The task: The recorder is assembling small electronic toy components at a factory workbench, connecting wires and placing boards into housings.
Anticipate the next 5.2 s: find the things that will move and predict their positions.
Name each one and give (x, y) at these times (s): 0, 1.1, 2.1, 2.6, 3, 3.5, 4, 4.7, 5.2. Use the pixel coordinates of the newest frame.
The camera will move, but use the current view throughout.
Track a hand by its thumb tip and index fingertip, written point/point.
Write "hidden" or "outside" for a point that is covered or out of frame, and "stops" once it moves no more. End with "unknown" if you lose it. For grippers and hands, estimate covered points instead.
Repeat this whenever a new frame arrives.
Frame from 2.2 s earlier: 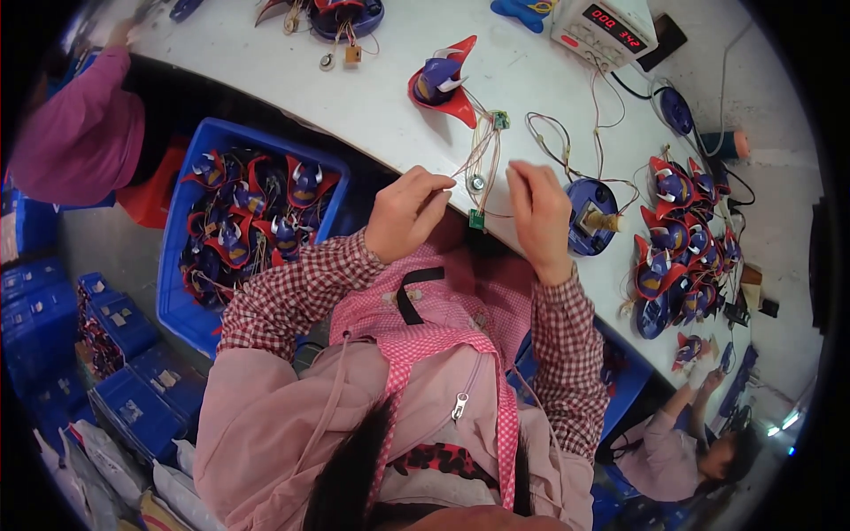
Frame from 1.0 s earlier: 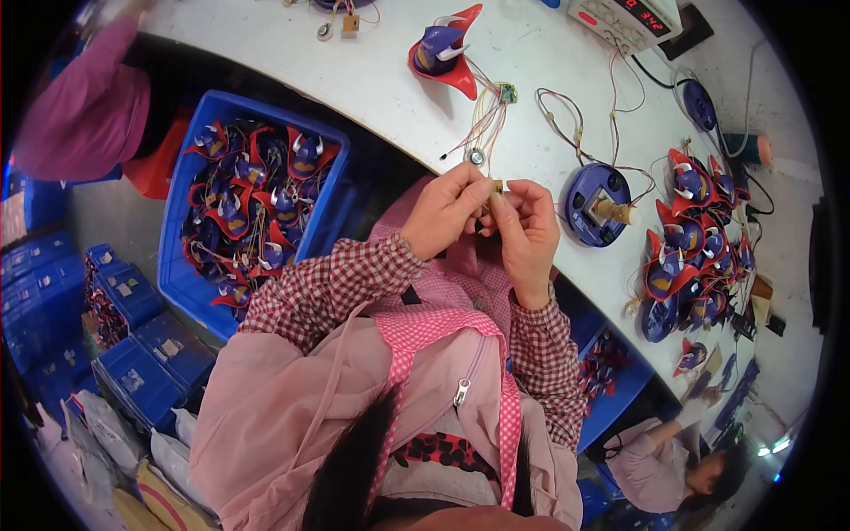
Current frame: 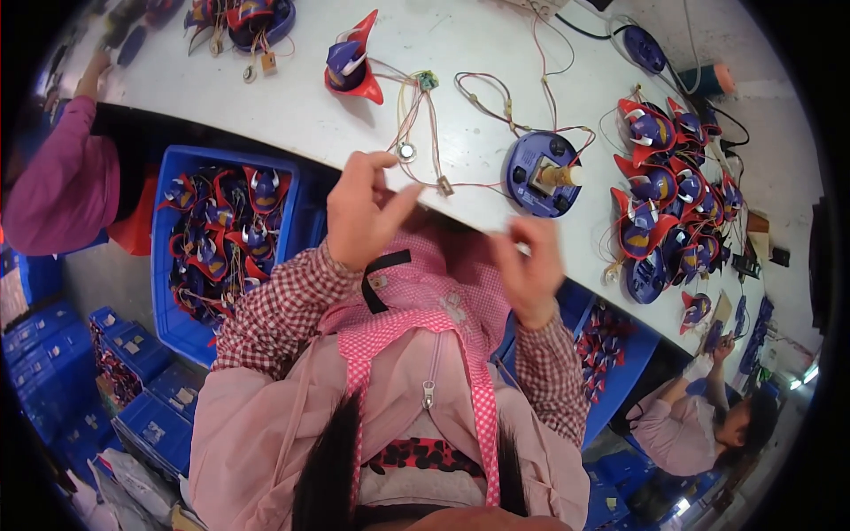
purple toy head with red collar: (349, 64) (349, 64) (348, 59) (478, 102) (544, 140) (517, 145) (315, 135) (157, 43) hidden
round purple toy base: (542, 174) (540, 188) (540, 184) (540, 184) (540, 184) (513, 209) (335, 191) (160, 52) hidden
wire harness with small circuit boards: (422, 135) (422, 135) (407, 135) (495, 192) (513, 217) (492, 233) (373, 256) hidden hidden
wired test plug with cream handle: (554, 175) (604, 154) (599, 146) stops
left hand: (424, 192)/(408, 169) (518, 238)/(513, 163) (351, 99)/(319, 33) (472, 158)/(488, 82) (540, 194)/(545, 128) (515, 202)/(515, 134) (279, 213)/(272, 108) (170, 24)/(167, 21) outside
right hand: (492, 227)/(511, 211) (612, 134)/(618, 143) (410, 88)/(424, 80) (554, 162)/(550, 157) (573, 185)/(586, 177) (557, 177)/(568, 155) (466, 156)/(469, 132) (422, 144)/(430, 128) (464, 159)/(485, 145)

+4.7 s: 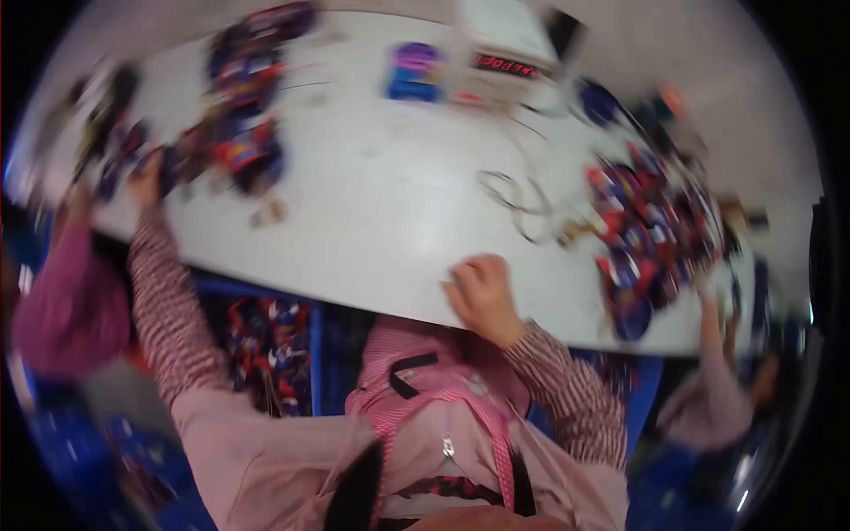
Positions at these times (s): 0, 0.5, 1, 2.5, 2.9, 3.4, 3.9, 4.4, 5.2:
wired test plug with cream handle: (575, 232) (575, 232) (575, 232) (575, 232) (575, 232) (575, 232) (593, 237) (563, 303) (562, 307)
purple toy head with red collar: (624, 275) (624, 275) (632, 286) (472, 274) (409, 197) (413, 185) (416, 192) stops
round purple toy base: (631, 319) (631, 319) (631, 319) (612, 385) (565, 335) (558, 299) (567, 302) (543, 305) (548, 309)
wire harness with small circuit boards: hidden hidden hidden (502, 315) (367, 259) stops
left hand: (169, 144)/(164, 138) (220, 109)/(210, 102) (640, 329)/(668, 325) (510, 366)/(540, 301) (403, 239)/(447, 226) (430, 226)/(456, 217) (567, 283)/(555, 264) (529, 291)/(523, 281) (531, 290)/(524, 281)
right hand: (456, 286)/(463, 274) (493, 294)/(508, 282) (650, 364)/(651, 361) (633, 397)/(633, 384) (595, 348)/(592, 333) (593, 305)/(587, 296) (598, 246)/(600, 240) (568, 321)/(574, 310) (555, 316)/(562, 308)

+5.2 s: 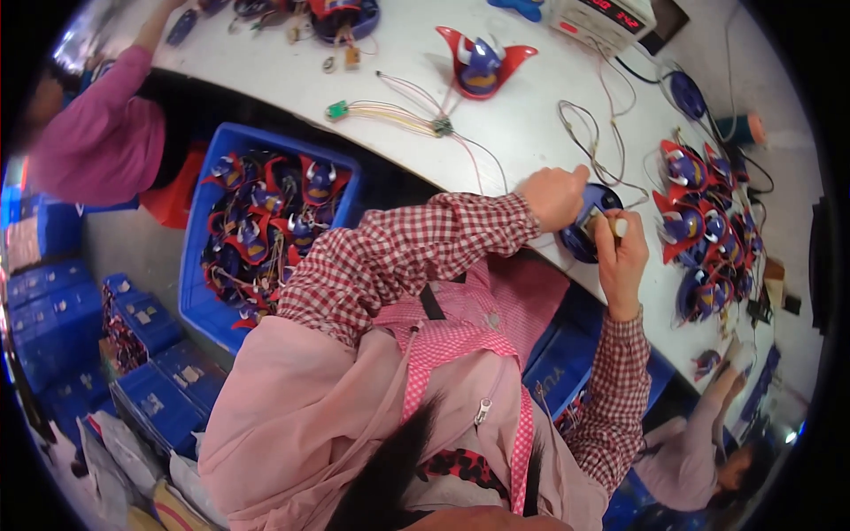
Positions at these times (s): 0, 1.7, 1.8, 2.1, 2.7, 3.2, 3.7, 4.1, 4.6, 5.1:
wire harness with small circuit boards: (412, 119) (484, 137) (486, 138) (491, 142) (491, 140) (496, 137) (503, 135) stops
left hand: (577, 192)/(572, 180) (424, 178)/(436, 181) (428, 180)/(440, 182) (427, 183)/(439, 178) (433, 189)/(443, 175) (446, 185)/(451, 168) (458, 180)/(464, 167) (462, 183)/(469, 171) stops
right hand: (599, 220)/(607, 216) (446, 183)/(460, 156) (443, 189)/(455, 163) (467, 197)/(465, 181) (465, 192)/(464, 182) (478, 176)/(484, 160) (484, 194)/(492, 172) (478, 195)/(484, 184) stops

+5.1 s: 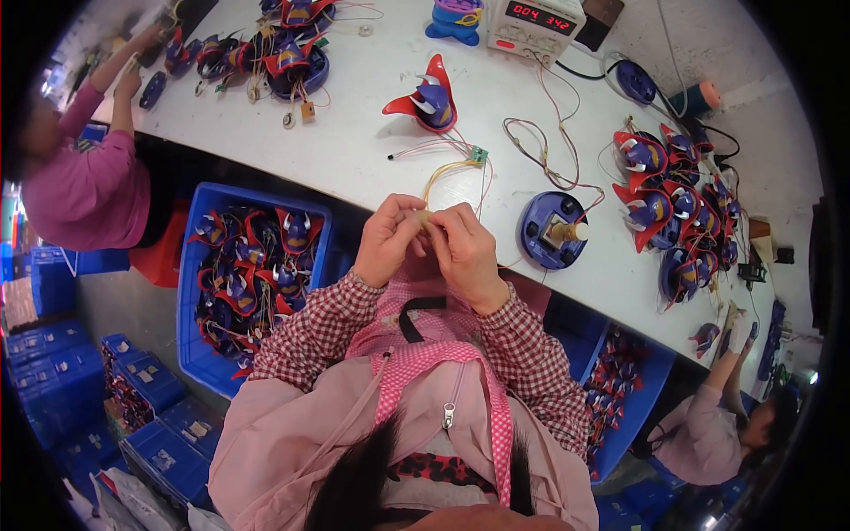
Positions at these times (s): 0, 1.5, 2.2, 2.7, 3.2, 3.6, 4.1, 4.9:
wired test plug with cream handle: (564, 232) (625, 243) (616, 241) stops
purple toy head with red collar: (430, 102) (430, 102) (430, 94) (440, 78) (547, 200) (565, 237) (355, 165) (285, 34)
round purple toy base: (552, 230) (563, 235) (546, 230) (546, 230) (546, 230) (556, 266) (395, 180) (312, 51)
wire harness with small circuit boards: (457, 163) (454, 166) (454, 166) (451, 152) (498, 240) hidden hidden (316, 98)
left hand: (418, 217)/(423, 206) (558, 284)/(556, 205) (448, 126)/(403, 84) (458, 103)/(445, 87) (543, 229)/(553, 203) (549, 269)/(564, 223) (370, 197)/(363, 138) (304, 40)/(277, 47)
right hand: (435, 227)/(435, 220) (626, 242)/(634, 241) (530, 200)/(547, 173) (478, 148)/(486, 144) (575, 228)/(581, 218) (584, 258)/(597, 247) (415, 199)/(430, 159) (429, 166)/(437, 150)

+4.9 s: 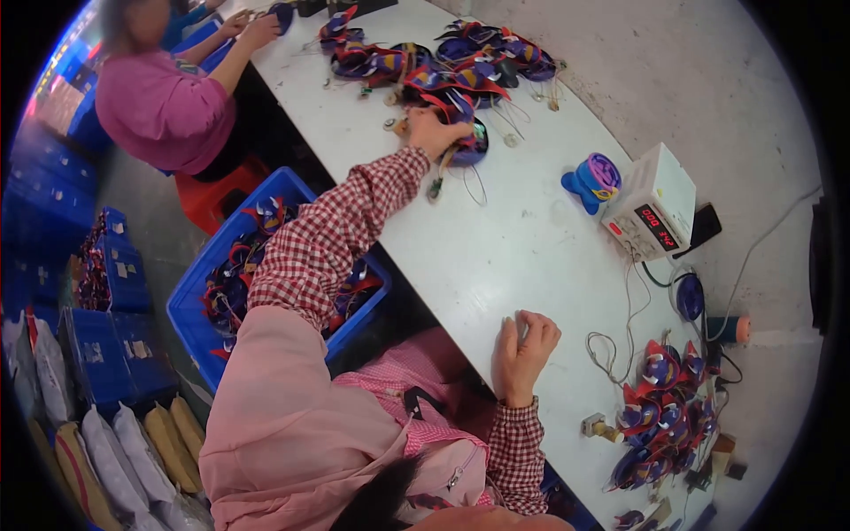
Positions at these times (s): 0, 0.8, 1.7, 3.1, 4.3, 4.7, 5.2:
wired test plug with cream handle: (602, 429) (602, 429) (602, 429) (602, 429) (605, 419) (594, 401) (575, 424)
purple toy head with red collar: (456, 110) (472, 124) hidden hidden hidden hidden hidden
purple toy head with red collar: hidden (659, 481) (630, 482) (652, 507) (541, 268) stops
round purple toy base: hidden (654, 474) (619, 483) (595, 518) (574, 388) (569, 391) (567, 412)
left hand: (468, 131)/(438, 112) (469, 186)/(441, 154) (621, 472)/(645, 470) outside/(674, 499) (532, 289)/(526, 257) (576, 373)/(577, 356) (559, 398)/(574, 376)
right hand: (511, 323)/(524, 315) (565, 437)/(580, 433) (619, 487)/(622, 479) outside/(600, 529) (614, 421)/(620, 417) (602, 407)/(606, 401) (569, 432)/(579, 429)

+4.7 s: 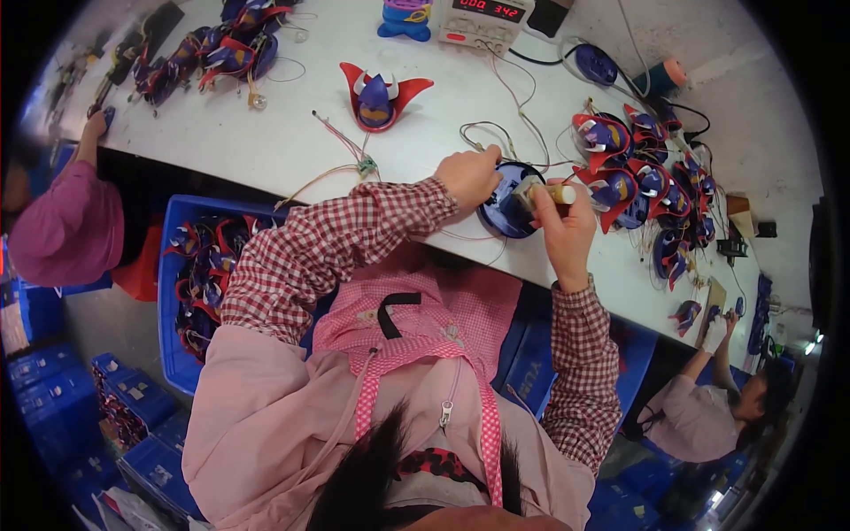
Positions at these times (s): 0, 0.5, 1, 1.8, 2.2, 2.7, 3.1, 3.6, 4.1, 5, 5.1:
wired test plug with cream handle: (542, 194) (537, 224) (532, 211) (523, 203) stops
round purple toy base: (511, 200) (519, 222) (515, 202) (504, 196) (509, 201) stops
wire harness with small circuit boards: (364, 166) (364, 166) (364, 166) (364, 166) (364, 166) (364, 166) (363, 167) (372, 168) (383, 167) stops
left hand: (499, 175)/(491, 159) (493, 209)/(494, 178) (489, 203)/(481, 170) (475, 178)/(471, 164) (446, 180)/(440, 164) (330, 242)/(329, 217) (273, 224)/(260, 206) (309, 215)/(301, 190) (387, 164)/(393, 155) (280, 210)/(282, 199) (289, 215)/(293, 209)
right hand: (544, 190)/(548, 183) (517, 237)/(527, 226) (503, 216)/(511, 202) (500, 202)/(507, 194) (505, 198)/(512, 187) (350, 251)/(361, 226) (354, 248)/(346, 250) (356, 258)/(351, 261) (367, 255)/(363, 259) (381, 264)/(371, 260) (377, 269)/(367, 264)

